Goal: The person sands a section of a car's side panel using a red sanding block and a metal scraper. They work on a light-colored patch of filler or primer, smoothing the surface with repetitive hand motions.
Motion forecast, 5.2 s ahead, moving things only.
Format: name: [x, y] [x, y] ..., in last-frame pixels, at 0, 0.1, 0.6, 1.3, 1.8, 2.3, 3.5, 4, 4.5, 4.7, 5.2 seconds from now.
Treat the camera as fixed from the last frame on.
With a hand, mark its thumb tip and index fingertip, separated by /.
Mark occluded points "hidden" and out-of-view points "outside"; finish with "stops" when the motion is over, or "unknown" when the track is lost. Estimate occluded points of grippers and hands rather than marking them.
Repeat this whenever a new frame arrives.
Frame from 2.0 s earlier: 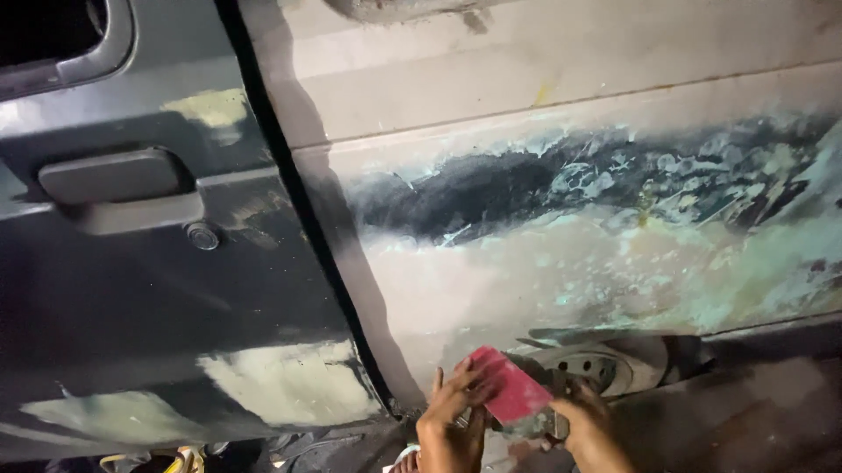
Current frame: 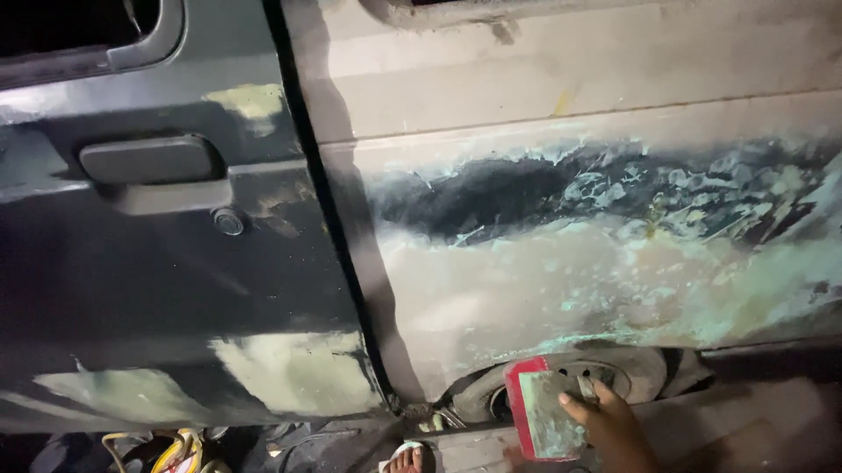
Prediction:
red plastic sanding block: [525, 405] [522, 403] [520, 402] [522, 398] [527, 397] [525, 399] [472, 381] [467, 382] [505, 387] [494, 396] [494, 374]
metal scraper with filler stains: [555, 413] [553, 410] [553, 407] [555, 404] [558, 402] [556, 405] [550, 369] [519, 388] [543, 393] [546, 390] [549, 400]
right hand: [560, 390]/[585, 382] [559, 393]/[573, 383] [559, 395]/[559, 391] [563, 389]/[571, 377] [568, 389]/[579, 373] [564, 391]/[588, 378] [561, 377]/[576, 357] [544, 410]/[527, 387] [558, 393]/[552, 398] [565, 392]/[559, 392] [556, 396]/[585, 376]

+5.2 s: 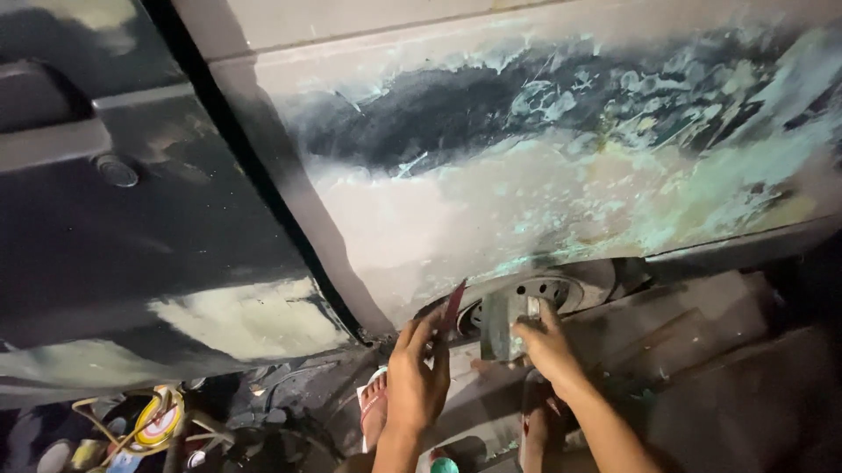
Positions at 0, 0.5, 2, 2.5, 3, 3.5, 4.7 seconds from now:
red plastic sanding block: [449, 310] [452, 336] [473, 329] [453, 344] [435, 344] [444, 326] [473, 331]
metal scraper with filler stains: [507, 326] [500, 340] [507, 350] [505, 308] [493, 341] [508, 309] [502, 327]
left hand: [443, 337]/[446, 308] [453, 342]/[455, 344] [458, 348]/[469, 338] [447, 350]/[448, 338] [431, 352]/[435, 338] [442, 345]/[445, 336] [395, 400]/[388, 368]
right hand: [513, 322]/[541, 299] [509, 333]/[520, 305] [507, 332]/[525, 309] [518, 316]/[536, 291] [503, 348]/[489, 338] [524, 316]/[533, 315] [512, 318]/[530, 298]

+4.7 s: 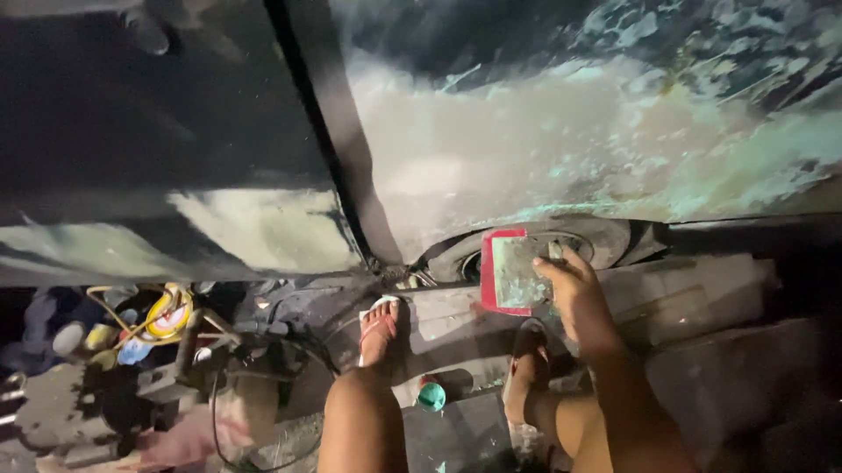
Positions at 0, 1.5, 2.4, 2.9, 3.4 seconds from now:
red plastic sanding block: [492, 271] [502, 244] [511, 275] [482, 247] [456, 253]
metal scraper with filler stains: [522, 271] [530, 247] [540, 277] [508, 267] [489, 270]
right hand: [536, 262]/[555, 246] [561, 261]/[546, 251] [558, 263]/[573, 251] [523, 262]/[531, 253] [510, 245]/[523, 249]

